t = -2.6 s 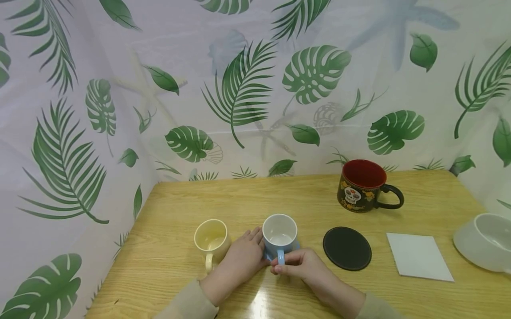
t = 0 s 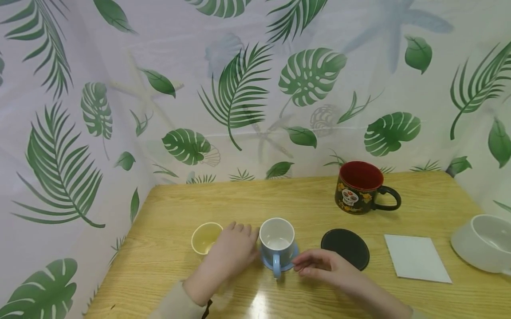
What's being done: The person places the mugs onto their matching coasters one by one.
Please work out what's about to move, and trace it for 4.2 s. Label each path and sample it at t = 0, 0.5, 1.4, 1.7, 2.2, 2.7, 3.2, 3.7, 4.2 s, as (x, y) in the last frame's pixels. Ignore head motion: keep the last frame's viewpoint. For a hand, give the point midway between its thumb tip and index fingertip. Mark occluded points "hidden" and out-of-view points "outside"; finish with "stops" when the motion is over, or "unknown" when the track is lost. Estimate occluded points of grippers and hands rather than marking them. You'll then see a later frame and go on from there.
left hand: (265, 233) (263, 223) (282, 226) (290, 228) (300, 234) (307, 237) (313, 240) (320, 241) (325, 243)
right hand: (301, 256) (312, 245) (334, 232) (342, 227) (355, 222) (364, 217) (372, 215) (378, 215) (384, 214)

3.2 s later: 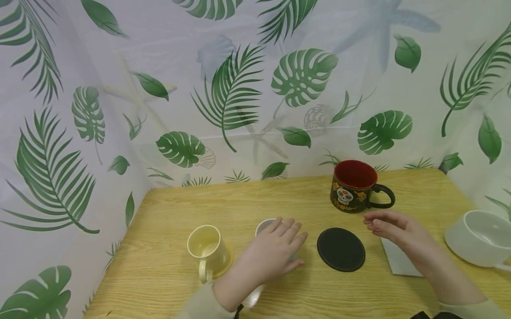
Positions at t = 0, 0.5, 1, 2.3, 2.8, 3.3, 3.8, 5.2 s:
left hand: (309, 240) (316, 241) (321, 242) (334, 247) (334, 247) (332, 242) stops
right hand: (366, 213) (372, 213) (378, 212) (393, 208) (396, 206) (399, 207) (401, 207) unknown

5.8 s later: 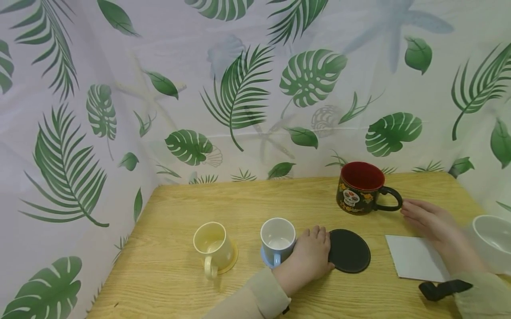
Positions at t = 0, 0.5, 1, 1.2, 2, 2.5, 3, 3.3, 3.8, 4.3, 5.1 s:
black skull mug with red interior: (361, 188) (361, 188) (361, 188) (360, 189) (360, 189) (360, 189) (360, 190) (360, 189) (367, 188) (372, 186) (372, 192)
right hand: (399, 198) (392, 195) (383, 191) (384, 191) (384, 198) (384, 198) (383, 198) (380, 197) (390, 198) (396, 198) (400, 204)

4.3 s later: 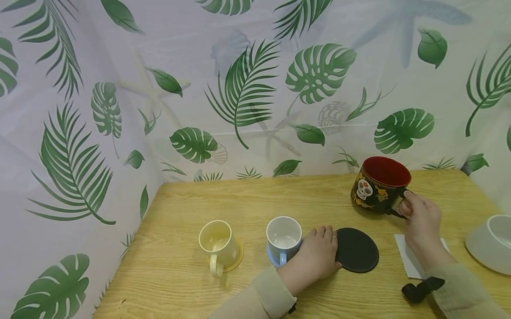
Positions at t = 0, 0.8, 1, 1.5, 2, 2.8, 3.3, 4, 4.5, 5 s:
black skull mug with red interior: (381, 185) (381, 191) (381, 193) (379, 200) (380, 209) (372, 221) (369, 227) (370, 231) (368, 232) (362, 233)
right hand: (405, 197) (410, 204) (410, 207) (409, 216) (411, 225) (401, 239) (396, 244) (393, 248) (389, 250) (379, 252)

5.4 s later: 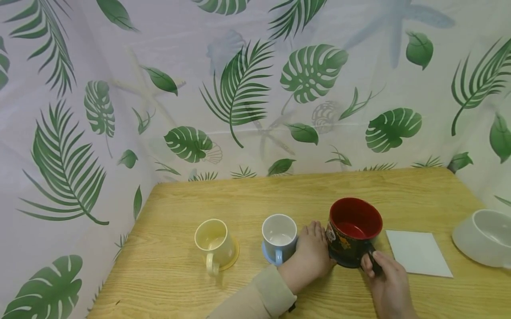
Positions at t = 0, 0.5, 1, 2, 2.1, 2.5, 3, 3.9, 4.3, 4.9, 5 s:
right hand: (369, 249) (365, 249) (363, 250) (377, 248) (378, 248) (382, 244) (390, 237) (413, 224) (423, 221) (440, 221) (443, 221)

